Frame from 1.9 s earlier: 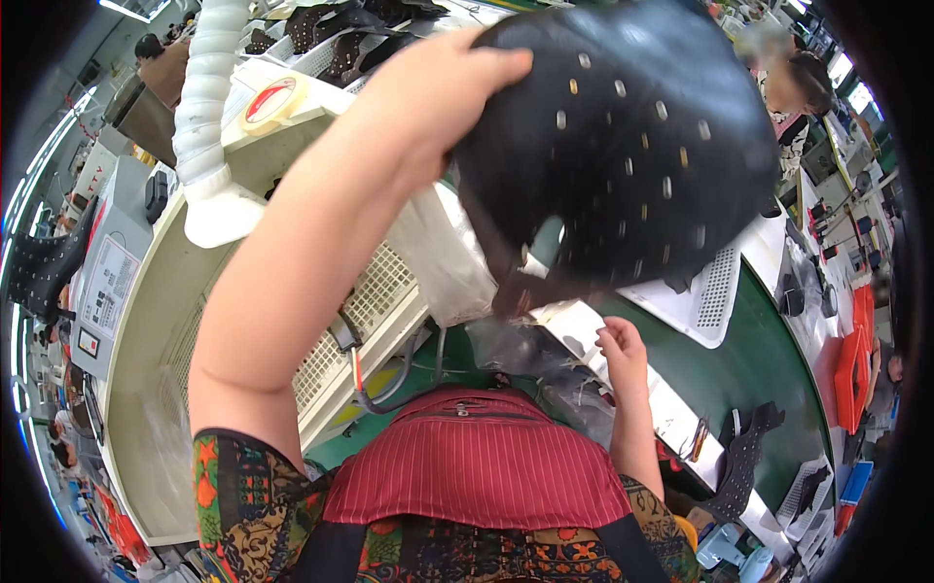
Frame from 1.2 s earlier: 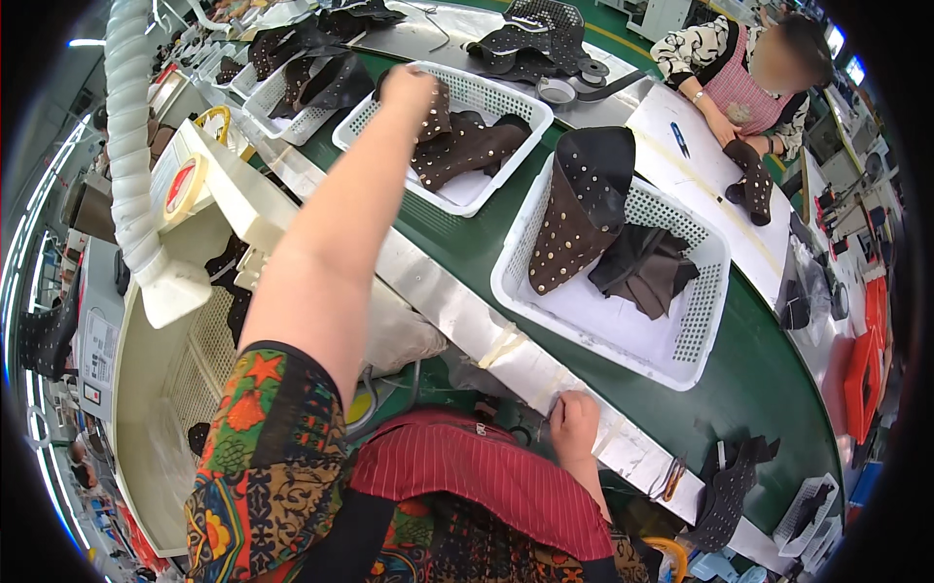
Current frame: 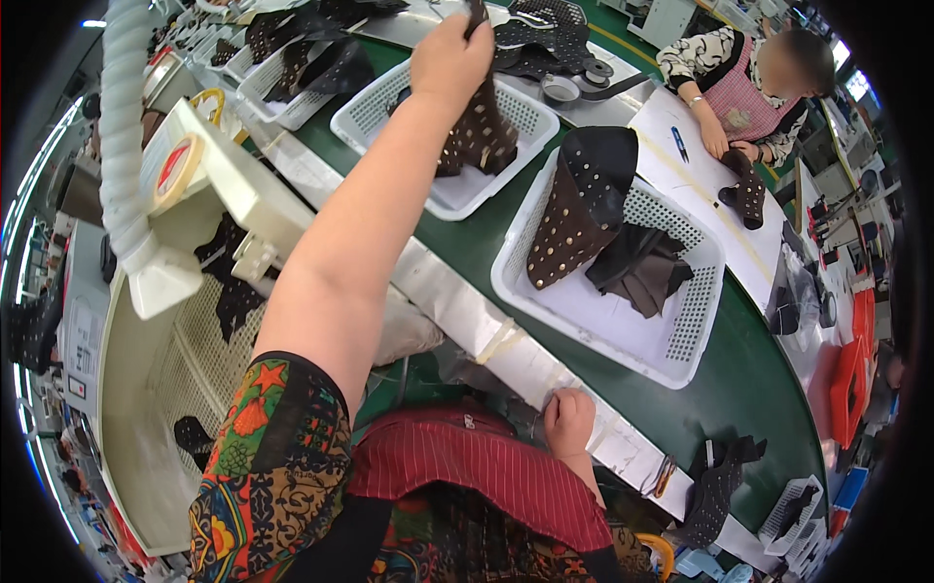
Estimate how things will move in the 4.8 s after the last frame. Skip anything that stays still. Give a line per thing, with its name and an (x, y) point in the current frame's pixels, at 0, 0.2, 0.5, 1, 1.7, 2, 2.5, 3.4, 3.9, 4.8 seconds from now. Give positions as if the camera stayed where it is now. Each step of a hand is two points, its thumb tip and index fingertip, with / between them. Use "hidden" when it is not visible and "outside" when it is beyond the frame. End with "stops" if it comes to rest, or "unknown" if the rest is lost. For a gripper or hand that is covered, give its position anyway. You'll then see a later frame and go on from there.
brown studded boot upper with black lining: (479, 124) (396, 96) (362, 471) (268, 421) (201, 449) (182, 401) (197, 378) (213, 376) stops
black spray gun with hose: (275, 320) (275, 320) (275, 320) (275, 320) (275, 320) (275, 320) (275, 320) (221, 343) (203, 375) (207, 363)
left hand: (489, 31)/(474, 37) (561, 60)/(536, 57) (483, 465)/(478, 454) (331, 533)/(329, 516) (209, 412)/(204, 394) (148, 386)/(145, 363) (170, 373)/(171, 368) (191, 357)/(197, 351) stops
right hand: (554, 400)/(557, 393) (558, 395)/(561, 389) (588, 407)/(583, 387) (345, 465)/(369, 407) (185, 459)/(173, 425) (215, 401)/(199, 383) (251, 373)/(250, 353) (234, 378)/(235, 354) (212, 397)/(209, 378) (220, 393)/(217, 372)

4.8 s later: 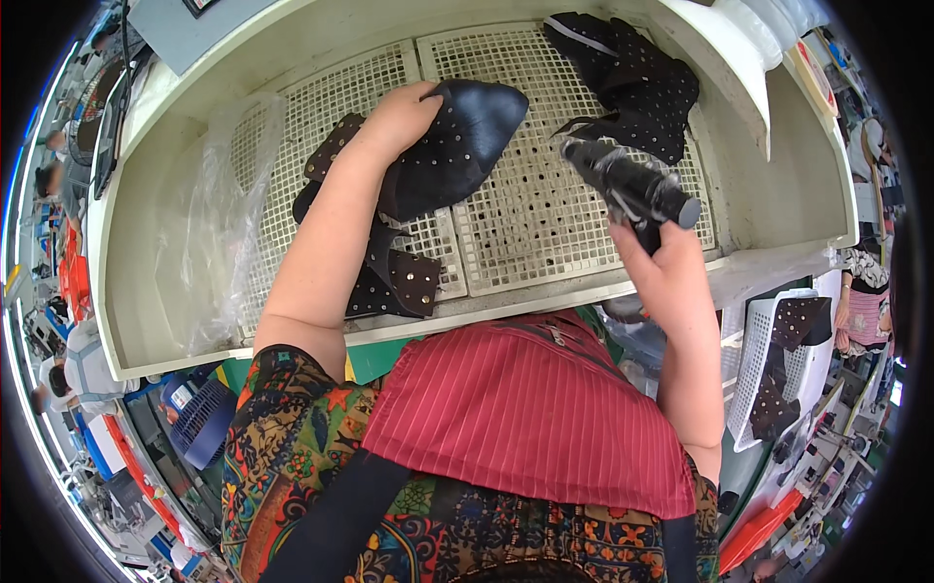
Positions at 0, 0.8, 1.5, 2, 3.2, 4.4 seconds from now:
brown studded boot upper with black lining: (445, 149) (443, 147) (436, 117) (784, 225) (836, 273) hidden
brown studded boot upper with black lining: (800, 321) (800, 321) (800, 321) (800, 321) (800, 321) (739, 386)
black spray gun with hose: (630, 182) (587, 204) (623, 201) hidden hidden (645, 204)
left hand: (437, 100)/(443, 95) (435, 98)/(447, 93) (373, 64)/(378, 40) (879, 209)/(867, 148) (804, 331)/(815, 313) (803, 426)/(795, 347)
right hand: (615, 233)/(624, 202) (576, 248)/(588, 207) (598, 233)/(596, 224) (694, 331)/(693, 309) (762, 400)/(768, 389) (724, 410)/(739, 403)

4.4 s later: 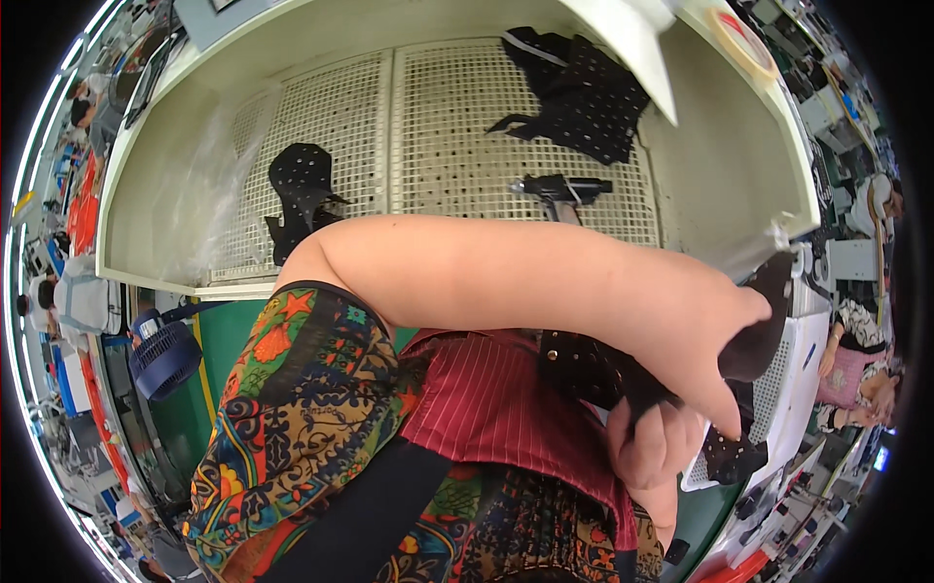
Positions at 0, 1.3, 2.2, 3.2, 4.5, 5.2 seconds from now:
brown studded boot upper with black lining: (642, 372) (392, 79) (414, 117) (417, 119) (415, 118) (424, 129)
black spray gun with hose: (560, 189) (560, 189) (524, 187) (486, 104) (511, 117) (533, 188)
left hand: (724, 422)/(721, 333) (328, 29)/(348, 14) (408, 73)/(417, 66) (406, 74)/(420, 69) (404, 78)/(413, 72) (352, 45)/(379, 26)
right hand: (627, 402)/(639, 390) (586, 267)/(600, 237) (533, 235)/(528, 202) (462, 138)/(480, 118) (493, 153)/(512, 130) (527, 232)/(539, 214)

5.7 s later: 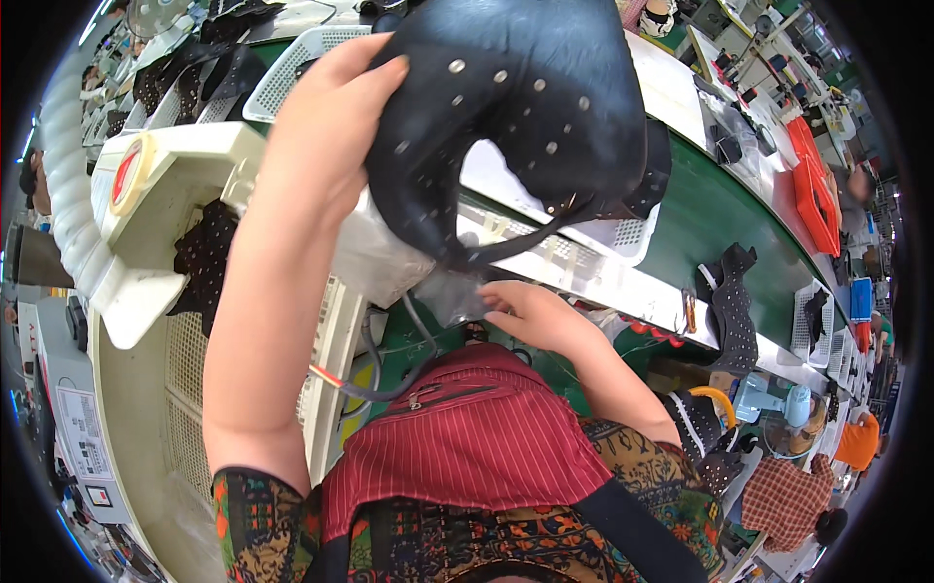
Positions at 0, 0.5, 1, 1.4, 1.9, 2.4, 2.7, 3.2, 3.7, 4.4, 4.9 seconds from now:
brown studded boot upper with black lining: (504, 124) (522, 111) stops
brown studded boot upper with black lining: (647, 172) (647, 172) (608, 190) (567, 363) (239, 358) (183, 434) (202, 449) (228, 416) (234, 409) (235, 407) (235, 401)
black spray gun with hose: (261, 359) (256, 363) (250, 366) (250, 366) (250, 366) (250, 366) (250, 366) (289, 332) (207, 396) (202, 400) (202, 406)
left hand: (405, 62)/(415, 46) (502, 63)/(477, 57) (510, 222)/(518, 211) (350, 394)/(349, 316) (239, 471)/(235, 436) (159, 469)/(148, 448) (166, 444)/(163, 423) (194, 414)/(189, 404) stops
right hand: (494, 319)/(488, 295) (621, 257)/(623, 239) (623, 189)/(631, 178) (518, 434)/(523, 390) (301, 472)/(276, 479) (266, 468)/(236, 472) (307, 363)/(288, 341) (314, 345)/(324, 326) (240, 415)/(224, 388) stops

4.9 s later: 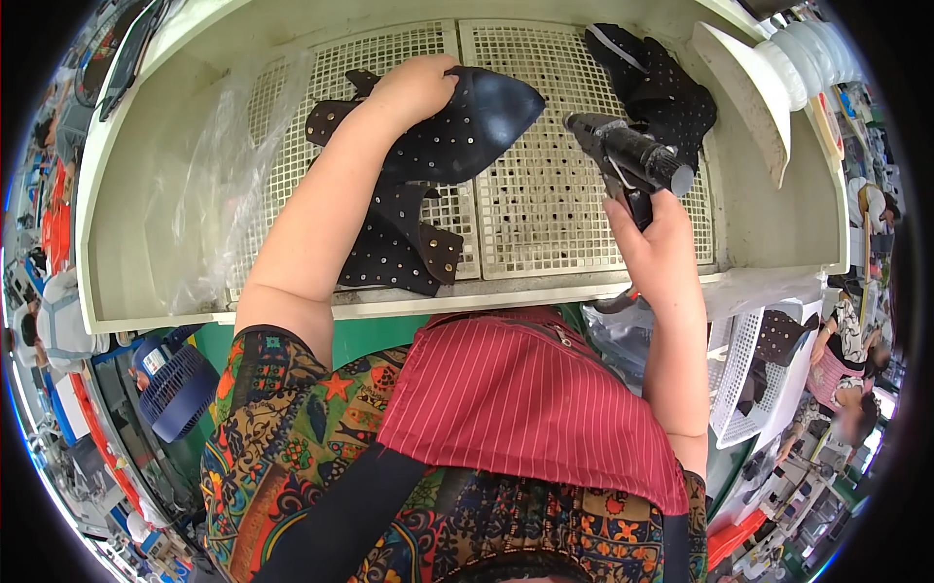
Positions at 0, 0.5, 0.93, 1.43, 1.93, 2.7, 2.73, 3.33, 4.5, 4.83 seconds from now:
brown studded boot upper with black lining: (464, 125) (459, 128) (491, 92) (711, 311) (778, 425) (800, 316) stops
black spray gun with hose: (628, 153) (596, 185) (611, 191) hidden hidden (624, 195) stops
white plastic basket: (754, 373) (754, 373) (754, 373) (754, 373) (754, 373) (770, 333) (770, 327) (782, 275) stops
left hand: (451, 79)/(450, 70) (451, 79)/(449, 70) (443, 40)/(455, 27) (802, 283)/(807, 274) (823, 423)/(835, 390) (731, 339)/(740, 331) (726, 339)/(735, 329) (715, 350)/(722, 343) (696, 355)/(711, 352) (705, 346)/(698, 334)
right hand: (612, 211)/(626, 174) (594, 238)/(606, 197) (590, 231)/(589, 219) (682, 318)/(691, 292) (678, 425)/(684, 413) (717, 397)/(724, 398) (718, 392)/(726, 393) (750, 334)/(748, 334) (704, 430)/(705, 433) (707, 487)/(710, 484)

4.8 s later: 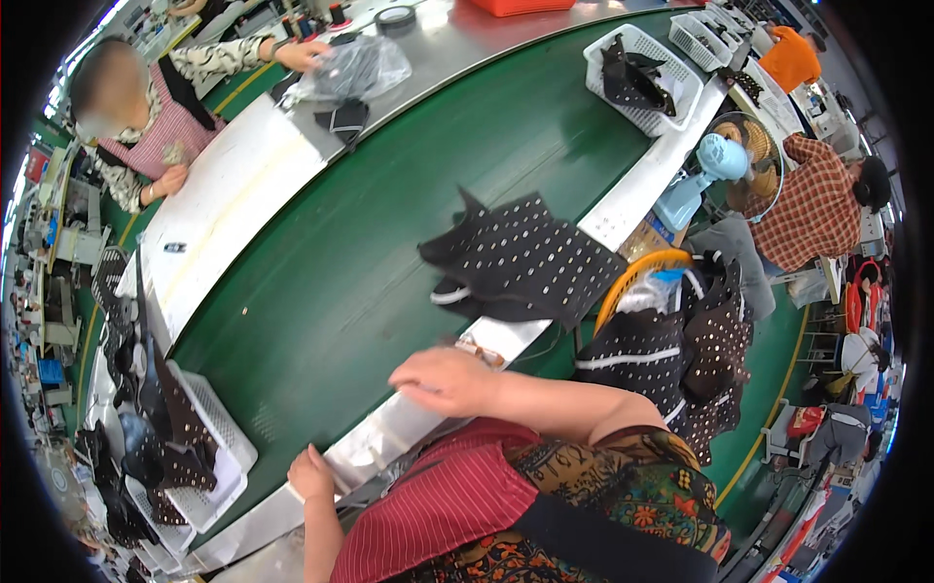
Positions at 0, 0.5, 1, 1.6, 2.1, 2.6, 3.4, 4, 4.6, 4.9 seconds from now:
white plastic basket: (642, 80) (634, 71) (621, 77) (437, 105) (278, 319) (282, 326) (282, 326) hidden hidden hidden
brown studded boot upper with black lining: (630, 76) (630, 76) (630, 76) (630, 76) (630, 76) (205, 355) (257, 565) outside outside outside
left hand: (310, 449)/(312, 455) (305, 460)/(311, 472) (311, 468)/(309, 473) (324, 447)/(317, 445) (342, 453)/(324, 442) (334, 502)/(329, 490) outside/(249, 544) outside outside outside
right hand: (405, 389)/(399, 378) (648, 136)/(664, 128) (638, 133)/(638, 121) (466, 113)/(476, 109) (274, 394)/(264, 363) (234, 370)/(200, 342) (303, 567)/(292, 572) outside outside outside

